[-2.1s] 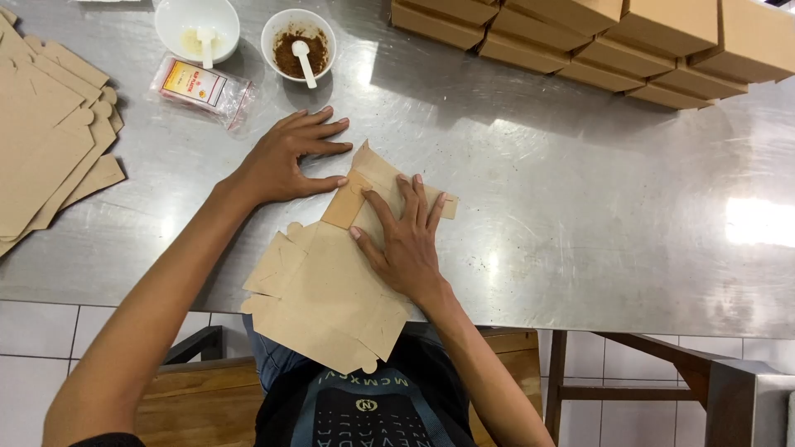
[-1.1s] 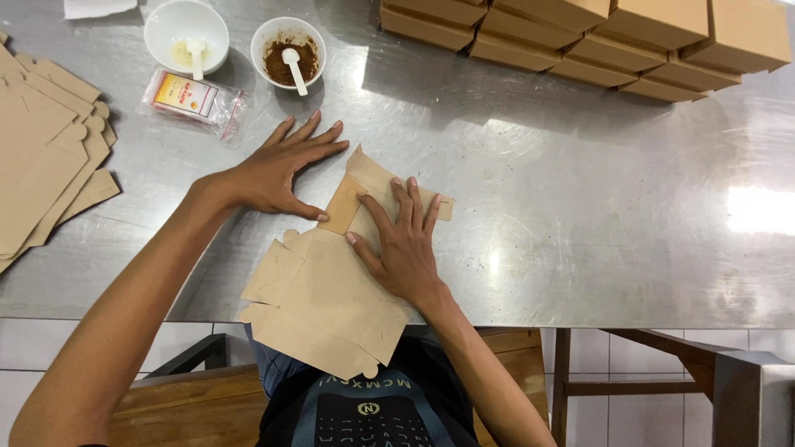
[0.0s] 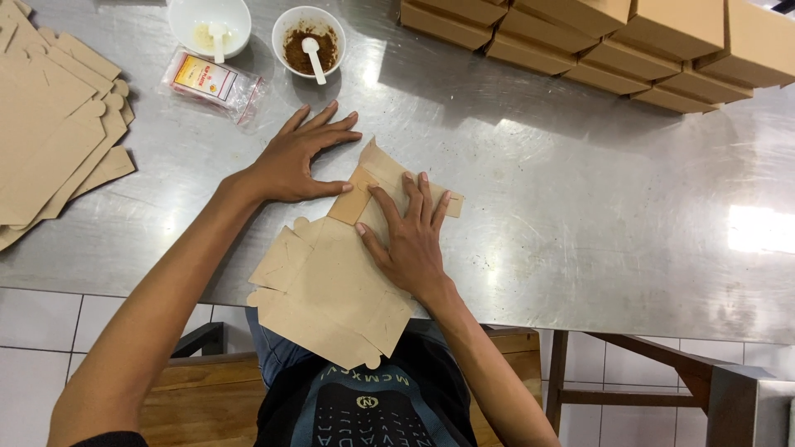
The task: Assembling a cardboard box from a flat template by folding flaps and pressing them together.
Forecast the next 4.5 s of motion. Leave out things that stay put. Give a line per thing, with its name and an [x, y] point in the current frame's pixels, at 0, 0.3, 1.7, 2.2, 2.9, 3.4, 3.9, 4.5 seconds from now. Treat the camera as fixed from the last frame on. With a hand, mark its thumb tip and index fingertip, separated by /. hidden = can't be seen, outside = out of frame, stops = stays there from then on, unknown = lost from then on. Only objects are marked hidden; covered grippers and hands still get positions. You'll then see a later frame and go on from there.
left hand: [355, 191]/[362, 138] [344, 220]/[367, 136] [350, 198]/[366, 135] [339, 211]/[368, 132] [343, 204]/[366, 131] [355, 185]/[369, 134] [358, 201]/[370, 135] [345, 220]/[370, 136]

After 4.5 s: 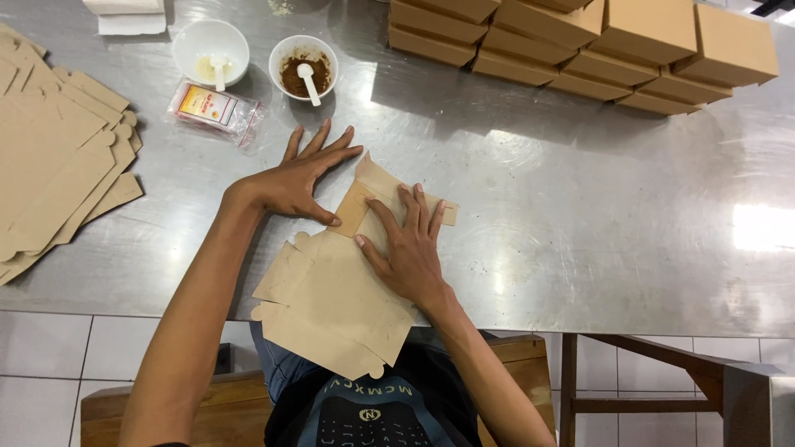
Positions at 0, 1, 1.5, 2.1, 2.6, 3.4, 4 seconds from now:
flat brown cardboard box template: [349, 269] [348, 272] [348, 272] [353, 269] [351, 270] [387, 220] [370, 217]
left hand: [343, 232]/[364, 151] [356, 199]/[361, 152] [350, 221]/[362, 152] [368, 236]/[349, 159] [315, 212]/[326, 191] [276, 210]/[266, 215] [361, 275]/[365, 250]
right hand: [357, 239]/[366, 201] [357, 238]/[366, 201] [357, 239]/[366, 201] [362, 237]/[370, 204] [413, 248]/[414, 206] [480, 205]/[484, 200] [461, 243]/[447, 210]

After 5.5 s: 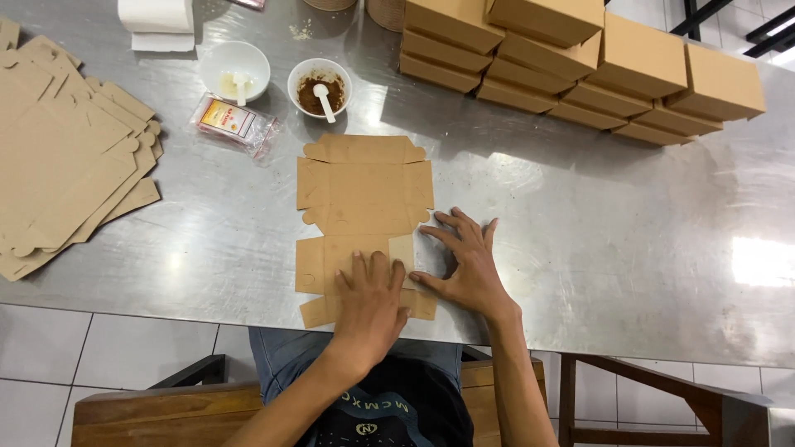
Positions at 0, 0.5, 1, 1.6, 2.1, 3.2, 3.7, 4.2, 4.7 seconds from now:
right hand: [412, 277]/[422, 230] [409, 266]/[425, 219] [409, 237]/[429, 209] [407, 264]/[427, 216] [410, 274]/[428, 214] [407, 254]/[429, 208] [409, 272]/[427, 211] [409, 235]/[430, 207] [406, 266]/[428, 210]

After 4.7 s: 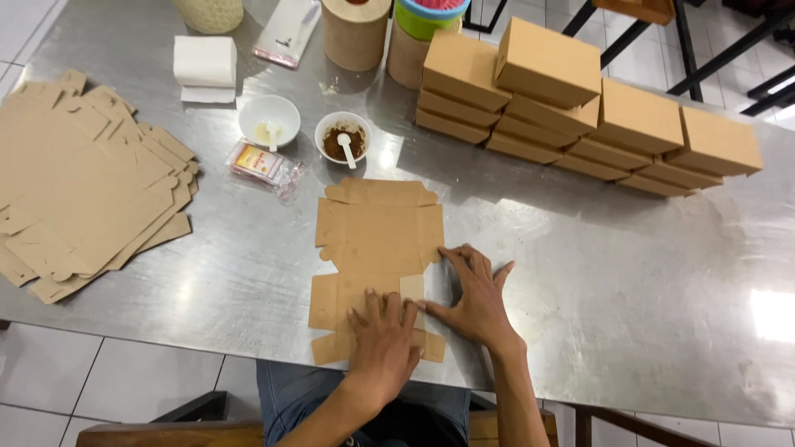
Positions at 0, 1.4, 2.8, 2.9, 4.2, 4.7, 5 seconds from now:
left hand: [419, 348]/[409, 305] [370, 323]/[360, 287] [338, 276]/[338, 254] [330, 266]/[331, 240] [344, 331]/[340, 240] [344, 304]/[336, 227] [337, 281]/[331, 219]
right hand: [418, 303]/[440, 250] [421, 275]/[434, 247] [396, 291]/[351, 275] [396, 291]/[353, 276] [388, 292]/[348, 287] stops

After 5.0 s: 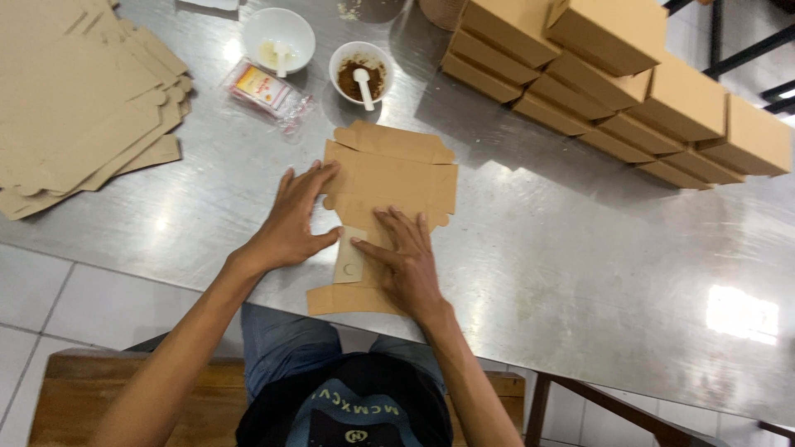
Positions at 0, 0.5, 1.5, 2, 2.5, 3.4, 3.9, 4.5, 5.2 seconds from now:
flat brown cardboard box template: [385, 221] [383, 228] [386, 228] [385, 226] [386, 226] [387, 232] [413, 260] [398, 256] [393, 264]
left hand: [339, 235]/[338, 168] [343, 253]/[344, 177] [346, 242]/[345, 177] [344, 249]/[349, 185] [339, 281]/[350, 185] [339, 254]/[367, 229] [346, 272]/[333, 254] [356, 216]/[347, 199] [375, 239]/[372, 219]
right hand: [385, 251]/[351, 241] [393, 259]/[353, 244] [399, 258]/[357, 242] [401, 260]/[359, 242] [400, 257]/[358, 242] [445, 250]/[410, 233] [482, 266]/[478, 261] [453, 241]/[463, 230] [431, 251]/[443, 212]

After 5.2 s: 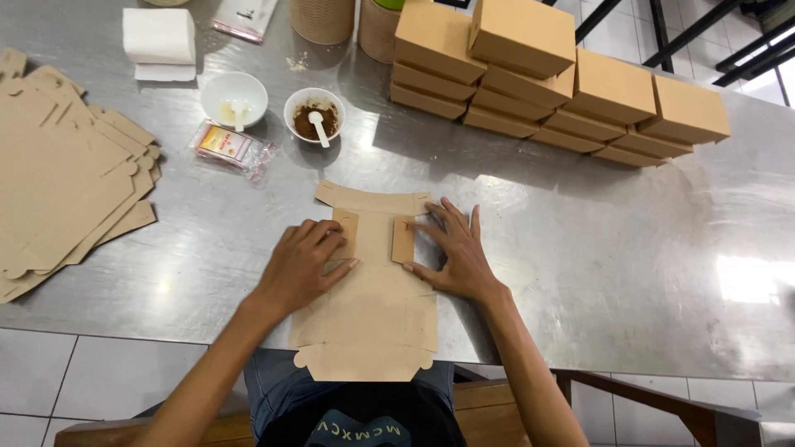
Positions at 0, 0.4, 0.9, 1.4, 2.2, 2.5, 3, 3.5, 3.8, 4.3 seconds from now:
left hand: [349, 262]/[344, 243] [346, 263]/[345, 238] [396, 316]/[396, 277] [409, 327]/[404, 281] [410, 329]/[400, 282] [408, 326]/[398, 282] [408, 333]/[400, 282] [407, 331]/[399, 283] [408, 330]/[399, 283] [407, 330]/[395, 289]
right hand: [405, 265]/[410, 226] [401, 260]/[412, 207] [440, 283]/[435, 278] [419, 289]/[409, 281] [411, 263]/[433, 238] [409, 280]/[435, 242] [407, 288]/[447, 236] [406, 288]/[444, 238] [405, 286]/[443, 237] [411, 268]/[441, 233]

